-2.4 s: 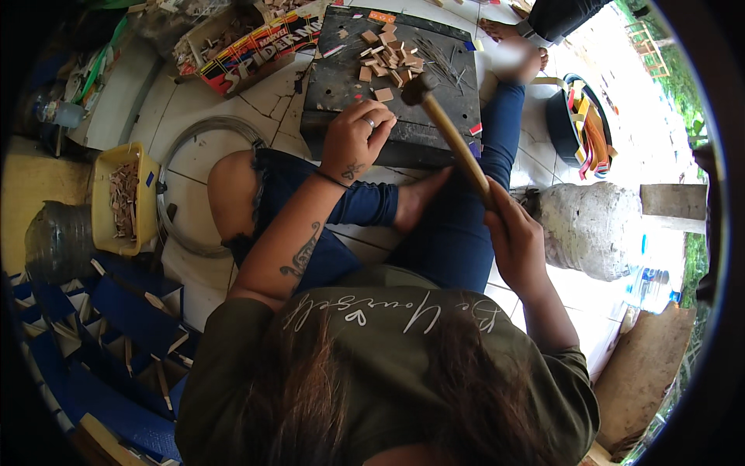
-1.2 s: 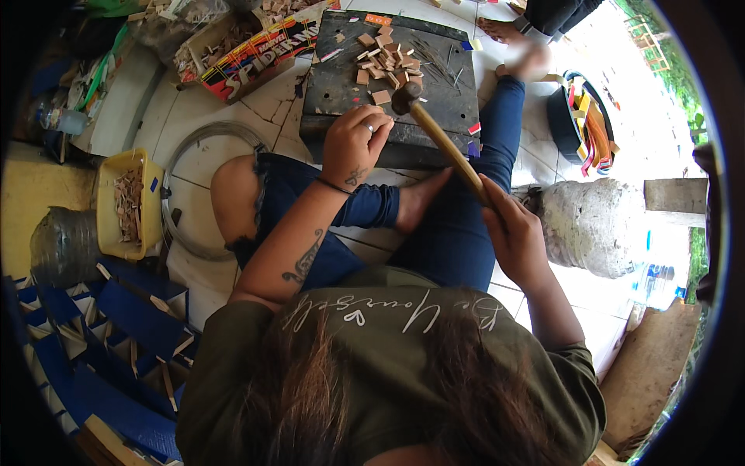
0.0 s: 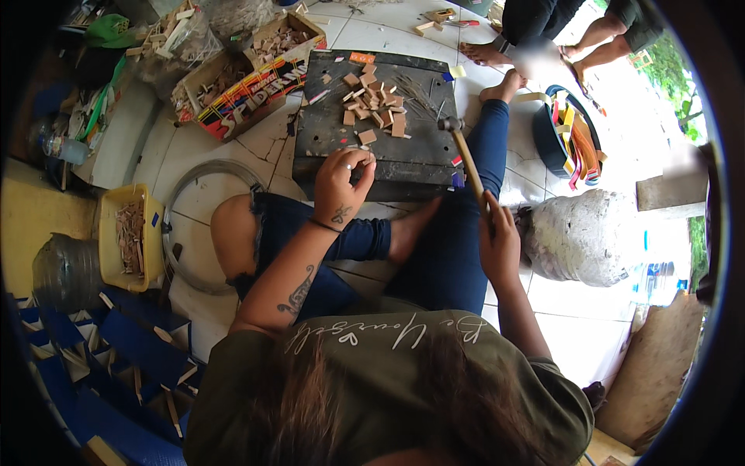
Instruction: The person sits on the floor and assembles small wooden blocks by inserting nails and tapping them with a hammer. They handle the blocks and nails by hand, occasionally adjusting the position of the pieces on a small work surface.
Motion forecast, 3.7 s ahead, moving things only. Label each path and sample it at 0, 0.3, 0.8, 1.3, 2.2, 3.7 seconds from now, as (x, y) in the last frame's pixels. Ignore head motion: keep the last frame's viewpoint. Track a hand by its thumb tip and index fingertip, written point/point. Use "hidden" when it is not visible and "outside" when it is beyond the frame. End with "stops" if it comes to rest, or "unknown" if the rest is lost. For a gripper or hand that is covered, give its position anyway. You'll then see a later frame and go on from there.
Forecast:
wooden-handled hammer: (469, 169) (456, 175) (448, 199) stops
small wooden block with nail: (354, 167) (363, 157) (291, 152) hidden hidden hidden
small wooden block: (367, 136) (367, 136) (367, 136) (367, 136) (367, 137) (374, 164)
left hand: (371, 164)/(369, 158) (358, 151)/(360, 142) (279, 159)/(276, 146) (163, 207)/(165, 200) (366, 143)/(356, 131) (375, 169)/(371, 162)
right hand: (484, 219)/(488, 190) (471, 228)/(477, 198) (506, 185)/(520, 156) (488, 145)/(495, 120) (426, 106)/(436, 102) (410, 154)/(412, 153)

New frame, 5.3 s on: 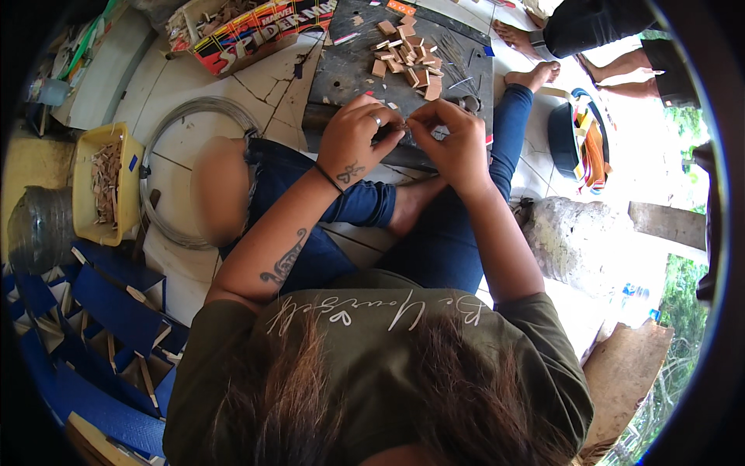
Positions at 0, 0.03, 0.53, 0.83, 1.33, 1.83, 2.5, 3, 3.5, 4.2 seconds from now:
wooden-handled hammer: (471, 108) (471, 108) (471, 108) (491, 159) (478, 169) (471, 171) (486, 175) (490, 176) (494, 178) (505, 180)
right hand: (413, 123)/(417, 118) (412, 123)/(416, 118) (466, 180)/(490, 145) (489, 207)/(496, 182) (488, 232)/(495, 197) (484, 235)/(488, 201) (485, 232)/(490, 197) (486, 231)/(491, 197) stops

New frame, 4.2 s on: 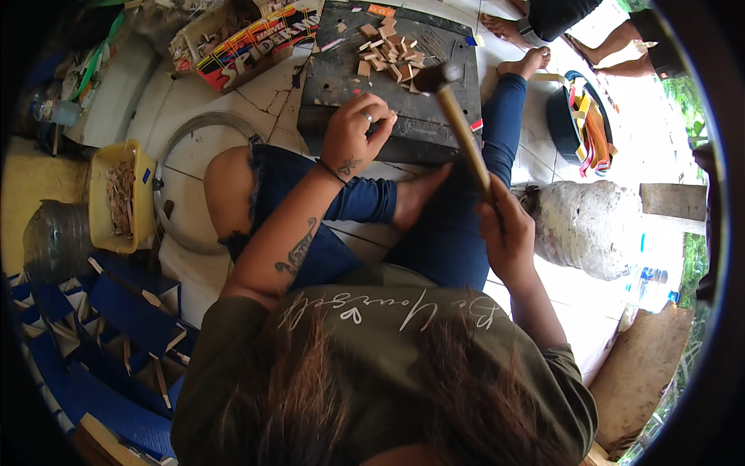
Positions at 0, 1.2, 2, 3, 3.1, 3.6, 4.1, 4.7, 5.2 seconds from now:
wooden-handled hammer: (463, 135) (475, 74) (473, 82) stops
thin metal nail: hidden hidden hidden (456, 59) (455, 63) (436, 98) (422, 112) (426, 107) (411, 116)
left hand: (393, 118)/(388, 118) (130, 187)/(129, 184) (365, 80)/(357, 64) (376, 79)/(381, 69) (377, 81)/(379, 70) (403, 130)/(398, 123) stops
right hand: (481, 206)/(482, 175) (475, 107)/(490, 80) (446, 62)/(451, 61) (463, 73)/(456, 67) (466, 75)/(454, 72) (449, 96)/(441, 96) (426, 111)/(429, 106) (430, 104)/(435, 101) (414, 113)/(421, 109)

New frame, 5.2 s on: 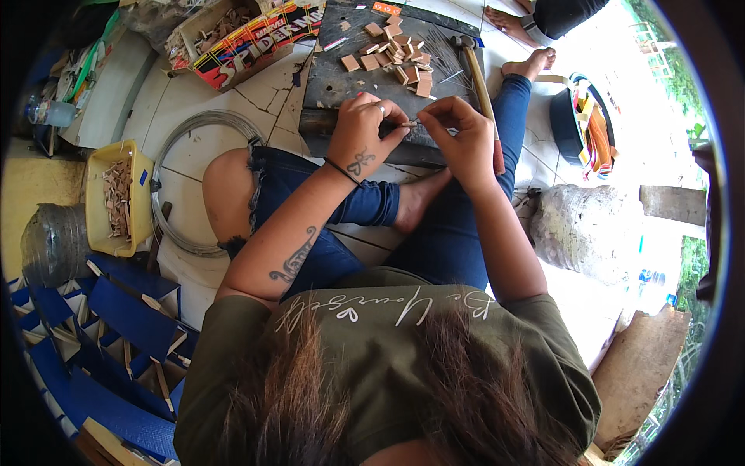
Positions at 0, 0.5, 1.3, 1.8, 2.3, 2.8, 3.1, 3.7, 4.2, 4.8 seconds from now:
wooden-handled hammer: (483, 97) (483, 97) (504, 103) (481, 165) (470, 168) (472, 167) (503, 108) (489, 88) stops
thin metal nail: (417, 120) (412, 121) hidden hidden hidden hidden hidden hidden (428, 114) (438, 111)
left hand: (405, 130)/(402, 124) (408, 129)/(403, 121) (414, 120)/(408, 123) (414, 120)/(408, 124) (413, 121)/(407, 123) (413, 121)/(407, 123) (411, 117)/(406, 117) (418, 137)/(411, 135) (424, 128)/(424, 138) (427, 132)/(423, 149)
right hand: (420, 118)/(427, 113) (417, 120)/(423, 114) (506, 148)/(506, 120) (492, 232)/(497, 190) (492, 230)/(497, 189) (492, 227)/(499, 187) (508, 156)/(514, 122) (452, 128)/(458, 103) (433, 108)/(433, 110) (445, 103)/(436, 116)

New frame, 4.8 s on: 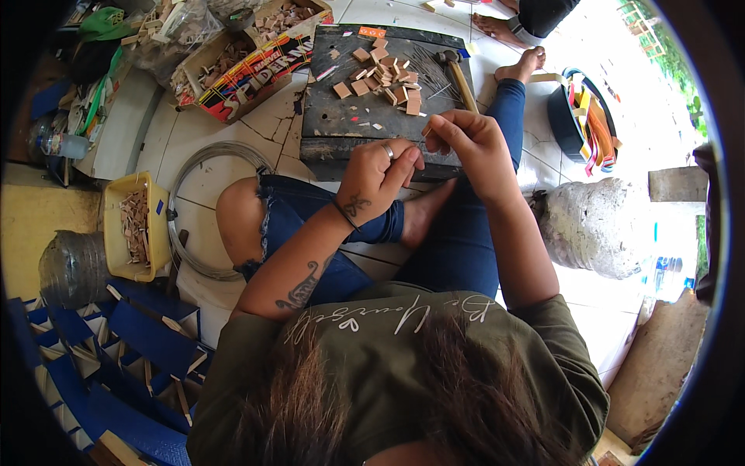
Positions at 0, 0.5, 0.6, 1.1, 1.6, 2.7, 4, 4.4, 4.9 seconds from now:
left hand: (416, 149)/(415, 166) (415, 144)/(424, 161) (415, 147)/(424, 161) (413, 144)/(422, 169) (416, 151)/(417, 153) (416, 154)/(421, 153) (409, 153)/(415, 145) stops

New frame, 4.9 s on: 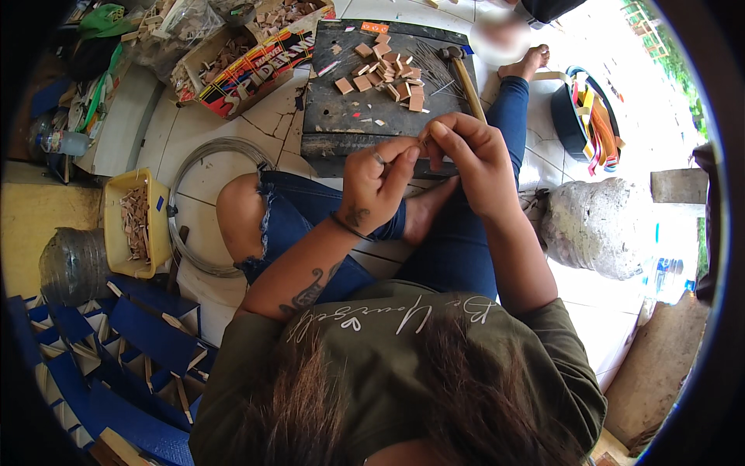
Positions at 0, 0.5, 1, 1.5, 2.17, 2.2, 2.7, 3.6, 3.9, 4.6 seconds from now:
small wooden block: (421, 141) (405, 133) (403, 141) (404, 141) (397, 135) (398, 135) (412, 136) (413, 137) (409, 131) (412, 137)
thin metal nail: (425, 134) (420, 134) (416, 134) (409, 136) (417, 132) stops
left hand: (413, 150)/(418, 145) (402, 143)/(408, 130) (402, 146)/(397, 141) (402, 147)/(398, 141) (400, 138)/(396, 131) (400, 136)/(396, 128) (411, 142)/(406, 131) (411, 141)/(408, 133) (409, 139)/(412, 123) (409, 142)/(409, 136)
right hand: (434, 128)/(423, 140) (448, 111)/(444, 113) (420, 129)/(427, 124) (414, 134)/(421, 128) (433, 118)/(438, 116) (435, 117)/(440, 116) (429, 124)/(436, 120) (421, 130)/(427, 124) (451, 115)/(452, 112) (426, 128)/(432, 123)

